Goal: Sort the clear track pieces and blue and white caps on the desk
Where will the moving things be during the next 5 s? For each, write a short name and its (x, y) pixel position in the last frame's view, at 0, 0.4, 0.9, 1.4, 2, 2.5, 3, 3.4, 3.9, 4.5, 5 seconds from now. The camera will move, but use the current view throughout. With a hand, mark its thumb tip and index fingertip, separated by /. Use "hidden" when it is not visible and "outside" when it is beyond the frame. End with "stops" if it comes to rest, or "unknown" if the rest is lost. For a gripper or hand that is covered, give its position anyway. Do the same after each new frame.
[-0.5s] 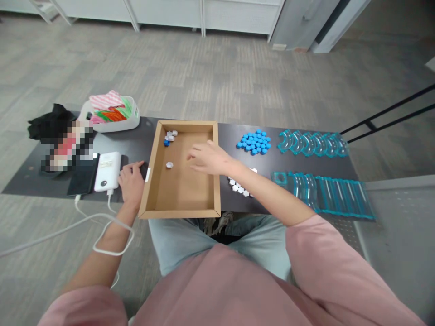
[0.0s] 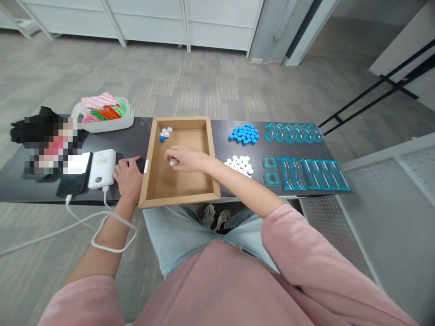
white cap: (173, 162) (255, 155) (258, 155) hidden hidden hidden hidden hidden hidden hidden hidden
blue cap: (162, 139) (162, 139) (162, 139) (162, 139) (163, 144) (230, 138) (238, 146) (233, 140) hidden hidden hidden
white cap: (167, 135) (167, 135) (167, 135) (167, 135) (167, 135) (167, 135) (167, 135) (167, 135) (167, 135) (204, 142) (248, 150)
white cap: (163, 135) (163, 135) (163, 135) (163, 135) (163, 135) (163, 135) (163, 135) (163, 135) (163, 135) (172, 147) (185, 167)
right hand: (177, 163)/(169, 163) (254, 156)/(255, 155) (255, 159)/(254, 155) (178, 149)/(172, 143) (166, 145)/(163, 142) (230, 139)/(231, 137) (239, 149)/(237, 148) (236, 140)/(233, 138) (179, 141)/(173, 131) (175, 149)/(173, 147) (242, 152)/(245, 148)

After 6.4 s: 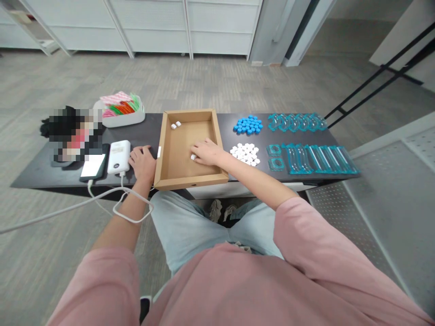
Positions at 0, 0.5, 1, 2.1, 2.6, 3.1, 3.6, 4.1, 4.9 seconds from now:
white cap: (193, 157) (212, 156) (267, 149) hidden hidden hidden hidden hidden hidden
white cap: (178, 124) (178, 124) (178, 124) (178, 124) (175, 129) (219, 135) (261, 138) (255, 146) hidden
white cap: (173, 127) (173, 127) (173, 127) (173, 127) (173, 127) (173, 127) (173, 127) (173, 127) (179, 147)
right hand: (194, 159)/(192, 156) (206, 165)/(214, 155) (264, 156)/(264, 152) (199, 137)/(192, 132) (176, 135)/(172, 132) (220, 140)/(212, 135) (260, 142)/(256, 137) (259, 148)/(249, 142) (178, 147)/(179, 149)

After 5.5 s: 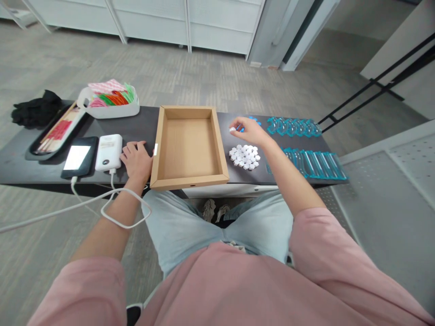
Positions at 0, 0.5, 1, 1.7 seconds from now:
left hand: (150, 150)/(143, 144) (150, 151)/(142, 144) (128, 141)/(131, 138) (157, 151)/(156, 142)
right hand: (230, 133)/(227, 131) (243, 147)/(240, 145) (256, 219)/(251, 218) (252, 221)/(245, 219)

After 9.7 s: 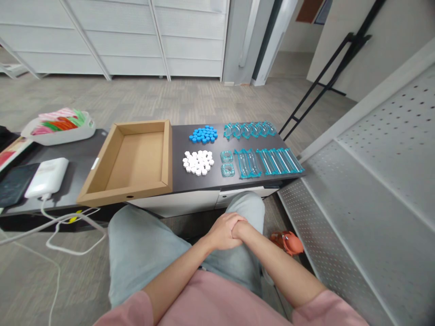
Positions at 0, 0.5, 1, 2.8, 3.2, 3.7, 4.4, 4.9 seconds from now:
left hand: (238, 243)/(247, 226) (237, 243)/(247, 225) (233, 241)/(234, 211) unknown

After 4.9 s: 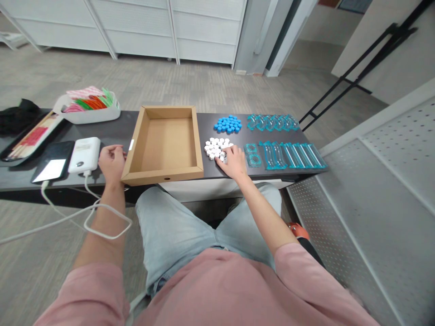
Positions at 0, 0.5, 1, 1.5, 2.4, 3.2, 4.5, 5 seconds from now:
handful of white caps: (224, 155) (224, 155) (224, 154) (224, 153) (216, 138) (156, 147) stops
right hand: (217, 158)/(220, 153) (218, 158)/(219, 155) (219, 157)/(218, 155) (219, 155)/(220, 153) (206, 137)/(212, 138) (206, 128)/(206, 126) (210, 156)/(215, 149) (214, 149)/(220, 147)

